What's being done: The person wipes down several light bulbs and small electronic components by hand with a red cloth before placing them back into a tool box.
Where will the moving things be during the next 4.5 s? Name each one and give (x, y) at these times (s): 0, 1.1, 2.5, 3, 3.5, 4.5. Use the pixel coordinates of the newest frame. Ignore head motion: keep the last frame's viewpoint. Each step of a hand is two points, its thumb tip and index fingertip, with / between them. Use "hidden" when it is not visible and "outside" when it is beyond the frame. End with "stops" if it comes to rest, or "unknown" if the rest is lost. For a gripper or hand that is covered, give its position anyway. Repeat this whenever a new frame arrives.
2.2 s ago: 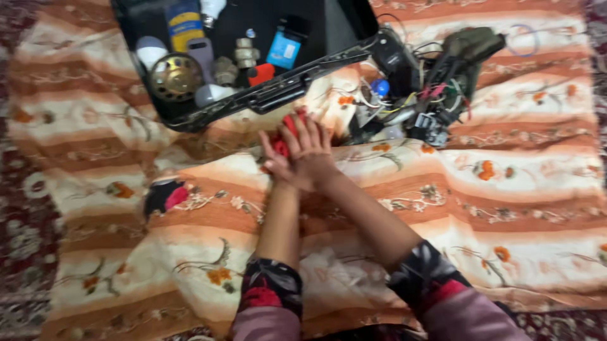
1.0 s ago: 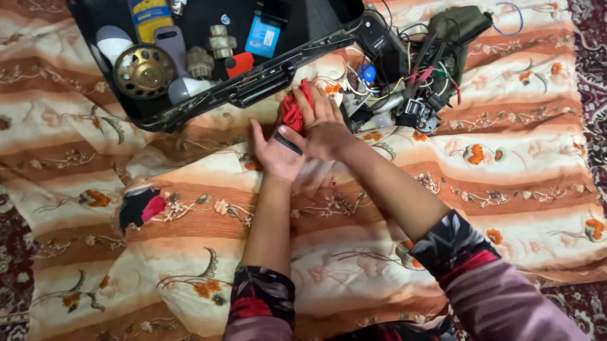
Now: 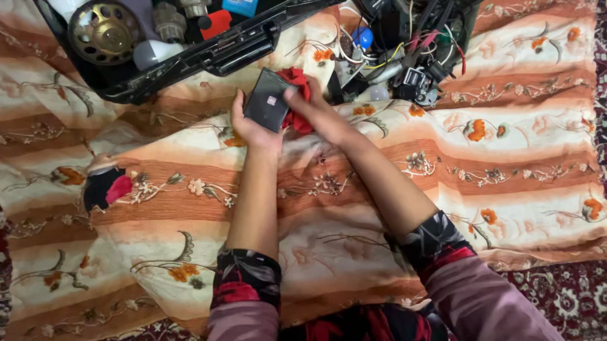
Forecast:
red cloth: (297, 97) (263, 122) (294, 104) (315, 81) (331, 75) (308, 79)
flat black rectangular component: (269, 99) hidden (268, 111) (285, 76) (292, 75) (282, 72)
left hand: (236, 90)/(257, 78) (216, 111)/(266, 77) (222, 100)/(267, 79) (272, 98)/(275, 86) (279, 102)/(279, 94) (278, 100)/(277, 90)
right hand: (290, 92)/(294, 73) (271, 143)/(256, 124) (282, 119)/(289, 96) (301, 85)/(306, 72) (311, 79)/(319, 69) (306, 83)/(318, 65)

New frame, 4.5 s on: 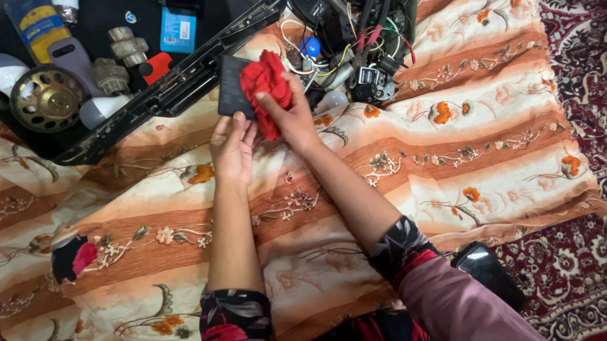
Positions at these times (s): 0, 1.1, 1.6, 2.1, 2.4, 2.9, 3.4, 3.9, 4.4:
red cloth: (266, 89) (278, 78) (244, 101) (214, 94) (226, 81) (209, 89) (261, 84) (221, 93) (250, 84)
flat black rectangular component: (238, 87) (214, 101) (226, 87) (225, 96) (224, 100) (186, 82) (217, 89) (204, 103) (206, 93)
left hand: (240, 115)/(238, 106) (196, 111)/(200, 104) (214, 105)/(213, 90) (230, 113)/(224, 100) (225, 114)/(219, 99) (187, 111)/(183, 95) (194, 101)/(203, 93) (204, 109)/(207, 100) (191, 106)/(198, 102)
right hand: (263, 93)/(273, 73) (269, 83)/(281, 58) (247, 104)/(241, 86) (239, 119)/(223, 90) (238, 121)/(219, 82) (229, 154)/(199, 131) (274, 97)/(264, 62) (230, 133)/(227, 91) (254, 103)/(258, 75)

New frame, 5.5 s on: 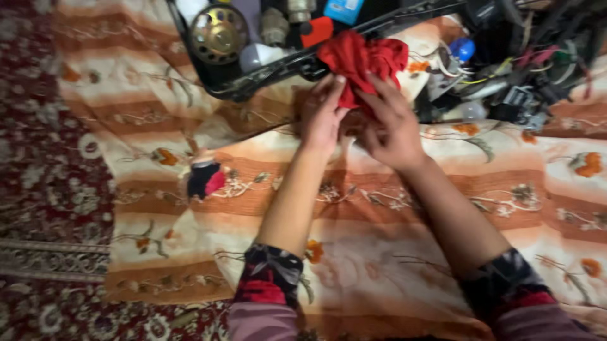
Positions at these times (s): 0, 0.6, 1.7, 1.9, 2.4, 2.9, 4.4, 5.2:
red cloth: (363, 63) (378, 62) (388, 88) (391, 82) (406, 75) (384, 99) (404, 101) (405, 76)
flat black rectangular component: hidden hidden (354, 84) (355, 76) (362, 82) (363, 77) (381, 99) (345, 74)
left hand: (338, 80)/(336, 69) (359, 82)/(359, 72) (371, 90)/(365, 79) (367, 80)/(366, 72) (369, 89)/(365, 67) (365, 86)/(360, 72) (404, 127)/(391, 71) (359, 87)/(360, 78)
right hand: (371, 124)/(362, 90) (383, 100)/(393, 63) (383, 92)/(388, 82) (400, 81)/(393, 76) (422, 71)/(415, 57) (384, 88)/(380, 81) (403, 74)/(387, 74) (417, 74)/(406, 60)

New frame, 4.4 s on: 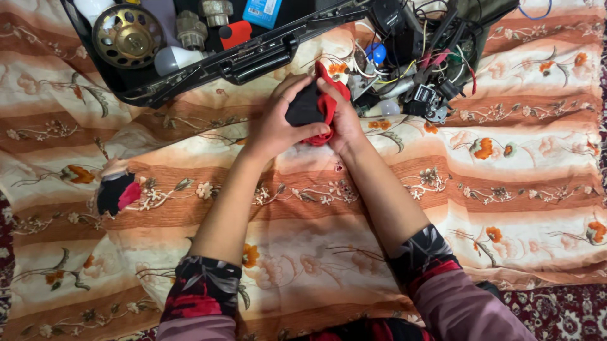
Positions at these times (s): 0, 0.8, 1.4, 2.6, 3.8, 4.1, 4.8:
red cloth: (327, 106) (325, 82) (298, 88) (271, 99) (251, 40) (205, 37) (217, 45)
flat black rectangular component: (304, 105) (269, 82) (268, 83) (287, 76) (234, 70) hidden hidden
left hand: (326, 130)/(310, 78) (283, 94)/(285, 86) (257, 83)/(275, 84) (260, 81)/(279, 75) (201, 58)/(241, 39) (167, 53)/(199, 29) (161, 78)/(183, 31)
right hand: (322, 81)/(310, 82) (334, 81)/(324, 68) (315, 111)/(309, 60) (292, 131)/(277, 100) (255, 85)/(243, 36) (211, 86)/(197, 67) (181, 93)/(175, 52)

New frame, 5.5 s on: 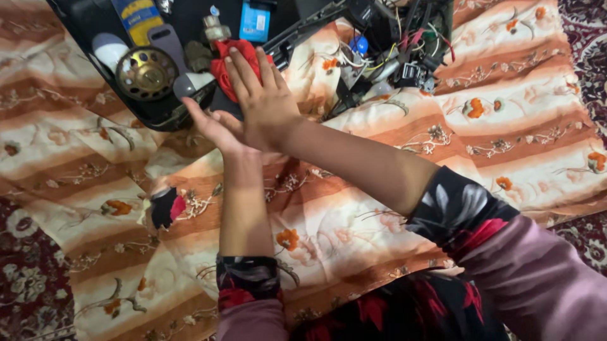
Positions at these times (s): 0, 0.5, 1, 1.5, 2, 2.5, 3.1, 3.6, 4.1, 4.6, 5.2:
red cloth: (237, 68) (248, 92) (245, 62) (232, 88) (226, 117) (212, 104) (222, 86) (236, 73) (243, 72) outside (227, 127)
flat black rectangular component: (226, 102) (228, 91) (231, 79) (234, 67) (240, 71) (247, 73) (256, 72) (251, 97) (246, 97) (254, 94) (244, 80)
left hand: (184, 99)/(220, 69) (192, 106)/(218, 71) (196, 99)/(220, 66) (201, 93)/(224, 55) (202, 82)/(219, 40) (205, 78)/(228, 45) (196, 89)/(236, 41) (207, 88)/(240, 56) (199, 83)/(244, 48) (200, 92)/(244, 53) (190, 99)/(231, 48)
right hand: (219, 118)/(232, 59) (218, 162)/(201, 106) (208, 134)/(215, 56) (214, 134)/(203, 100) (207, 105)/(218, 95) (223, 132)/(221, 111) (227, 127)/(218, 80) (234, 107)/(240, 49) (260, 108)/(251, 69) outside (223, 149)/(217, 121)

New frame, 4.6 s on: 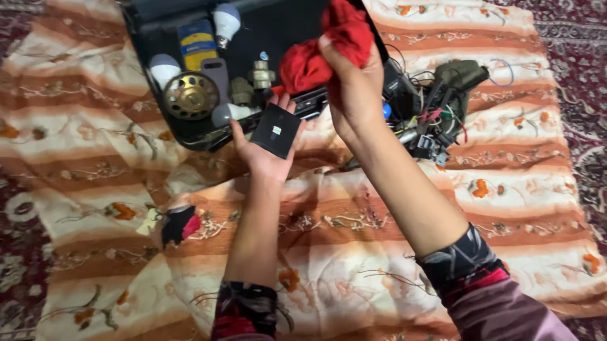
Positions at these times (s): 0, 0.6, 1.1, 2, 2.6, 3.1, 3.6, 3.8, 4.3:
red cloth: (330, 49) (251, 155) (251, 135) (281, 100) (269, 117) (270, 107) (303, 120) (302, 132) (332, 143)
flat black rectangular component: (276, 131) (269, 117) (262, 102) (282, 144) (279, 141) (278, 129) (289, 143) (285, 135) (313, 155)
left hand: (229, 119)/(276, 95) (217, 123)/(265, 88) (213, 118)/(261, 87) (236, 112)/(283, 106) (233, 111)/(267, 98) (243, 119)/(254, 101) (252, 122)/(287, 108) (261, 120)/(287, 106) (302, 141)/(308, 130)
right hand: (327, 42)/(336, 27) (243, 174)/(244, 147) (242, 136)/(252, 120) (272, 103)/(281, 92) (273, 123)/(273, 118) (276, 107)/(272, 97) (308, 142)/(300, 123) (322, 151)/(306, 120) (336, 152)/(331, 132)

